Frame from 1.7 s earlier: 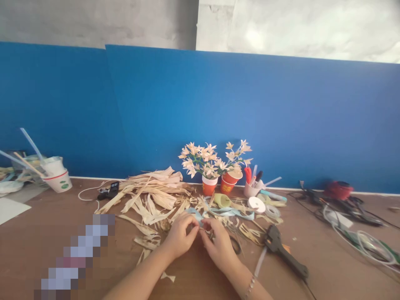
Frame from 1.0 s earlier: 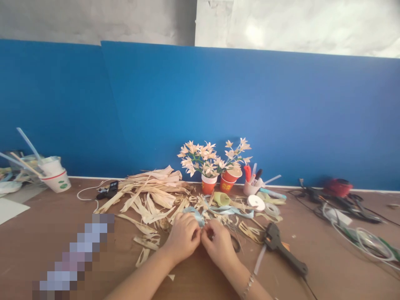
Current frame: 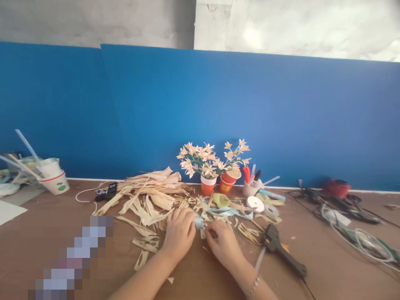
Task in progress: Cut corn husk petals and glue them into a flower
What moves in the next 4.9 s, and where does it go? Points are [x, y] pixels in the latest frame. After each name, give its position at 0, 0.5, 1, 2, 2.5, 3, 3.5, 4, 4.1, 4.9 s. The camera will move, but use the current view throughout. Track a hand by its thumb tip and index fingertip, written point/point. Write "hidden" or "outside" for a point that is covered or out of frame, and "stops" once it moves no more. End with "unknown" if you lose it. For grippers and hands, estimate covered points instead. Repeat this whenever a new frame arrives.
thin corn husk strip: hidden hidden hidden [183, 201] [180, 207] [192, 204] [198, 205] [197, 211] [198, 211] [195, 219]
left hand: [189, 223]/[196, 219] [187, 226]/[193, 227] [200, 232]/[201, 237] [174, 210]/[178, 206] [179, 210]/[179, 203] [184, 211]/[187, 216] [193, 207]/[198, 219] [196, 213]/[197, 219] [196, 213]/[197, 220] [194, 209]/[191, 220]
right hand: [210, 230]/[207, 236] [217, 225]/[211, 228] [219, 216]/[217, 222] [190, 190]/[187, 195] [184, 205]/[182, 209] [195, 199]/[196, 203] [198, 199]/[199, 205] [198, 213]/[198, 217] [199, 211]/[197, 214] [196, 219]/[191, 226]

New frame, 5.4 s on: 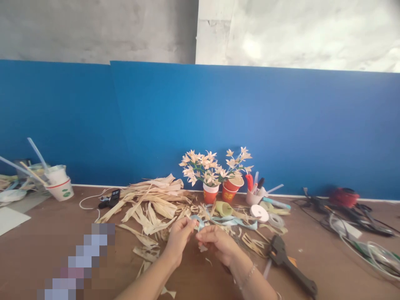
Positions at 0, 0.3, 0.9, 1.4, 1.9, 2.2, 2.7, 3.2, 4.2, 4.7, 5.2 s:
thin corn husk strip: [197, 229] [198, 226] [200, 228] [195, 226] [196, 222] [196, 226] [200, 221] [202, 228] [200, 222] [200, 221] [197, 220]
left hand: [197, 218]/[193, 231] [198, 220]/[199, 226] [199, 224]/[202, 230] [194, 219]/[188, 230] [202, 232]/[196, 233] [200, 231]/[195, 236] [198, 225]/[201, 230] [198, 227]/[201, 230] [199, 225]/[199, 227] [200, 224]/[199, 231] [195, 216]/[193, 227]
right hand: [196, 236]/[198, 238] [195, 234]/[201, 238] [197, 233]/[199, 237] [197, 233]/[200, 234] [201, 230]/[198, 232] [199, 234]/[195, 237] [203, 218]/[204, 223] [199, 222]/[200, 227] [199, 221]/[202, 228] [201, 223]/[203, 227] [206, 229]/[195, 224]

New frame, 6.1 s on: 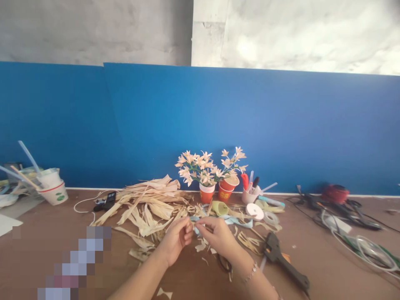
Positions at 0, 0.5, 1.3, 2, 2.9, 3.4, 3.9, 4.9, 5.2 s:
thin corn husk strip: [193, 221] [196, 217] [198, 222] [196, 218] [200, 222] stops
left hand: [191, 217]/[186, 228] [188, 214]/[183, 225] [197, 226]/[199, 229] [194, 219]/[196, 216] [202, 225]/[200, 236] [202, 226]/[200, 237] [202, 226]/[201, 231] [205, 228]/[203, 237] [203, 224]/[204, 233]
right hand: [198, 225]/[194, 230] [205, 219]/[205, 224] [202, 224]/[201, 229] [199, 220]/[197, 220] [199, 218]/[203, 225] [197, 222]/[200, 230] [196, 222]/[203, 227] [198, 222]/[202, 229] [196, 222]/[199, 223]

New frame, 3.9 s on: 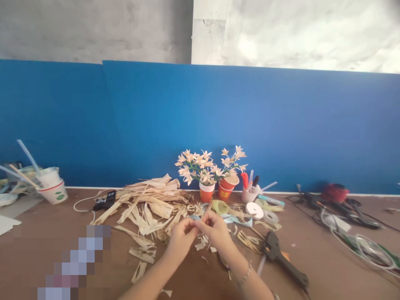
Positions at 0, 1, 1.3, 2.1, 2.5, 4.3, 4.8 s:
black hot glue gun: [273, 247] [273, 247] [273, 247] [273, 247] [273, 247] [234, 233] [218, 237]
right hand: [196, 221]/[203, 226] [198, 221]/[202, 228] [196, 221]/[198, 222] [197, 222]/[198, 226] [198, 219]/[206, 225] [226, 232]/[227, 237] [214, 241]/[219, 248]

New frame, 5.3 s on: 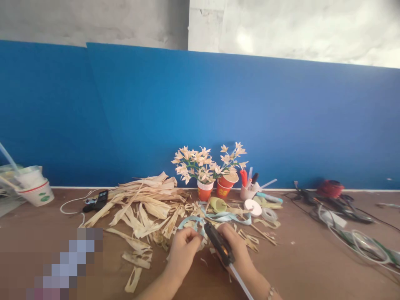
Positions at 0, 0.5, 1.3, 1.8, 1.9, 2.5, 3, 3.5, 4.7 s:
thin corn husk strip: [201, 236] [201, 234] [201, 234] [201, 233] [201, 233] [199, 230] [199, 228] stops
left hand: [200, 237]/[200, 245] [201, 236]/[201, 245] [199, 233]/[199, 243] [198, 234]/[199, 244] [198, 234]/[199, 243] [195, 230]/[198, 238] [195, 230]/[198, 238] [195, 230]/[198, 240] [196, 227]/[198, 237]

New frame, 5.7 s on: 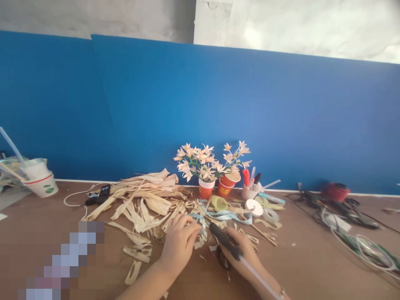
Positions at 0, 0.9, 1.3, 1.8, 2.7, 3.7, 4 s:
black hot glue gun: [226, 241] [227, 239] [227, 243] [265, 241] stops
thin corn husk strip: [201, 227] [201, 227] [202, 229] [199, 225] [193, 221] [197, 225] [198, 226]
small corn husk petal: hidden hidden hidden hidden [197, 242] [202, 223] [202, 223]
left hand: [196, 227]/[202, 231] [199, 228]/[202, 232] [199, 230]/[203, 233] [198, 226]/[201, 230] [194, 220]/[194, 223] [194, 228]/[198, 232] [194, 229]/[198, 233]
right hand: [224, 245]/[221, 246] [224, 243]/[225, 247] [223, 248]/[222, 244] [274, 253]/[268, 246] [203, 244]/[199, 243] [207, 224]/[202, 225] [207, 224]/[202, 226]

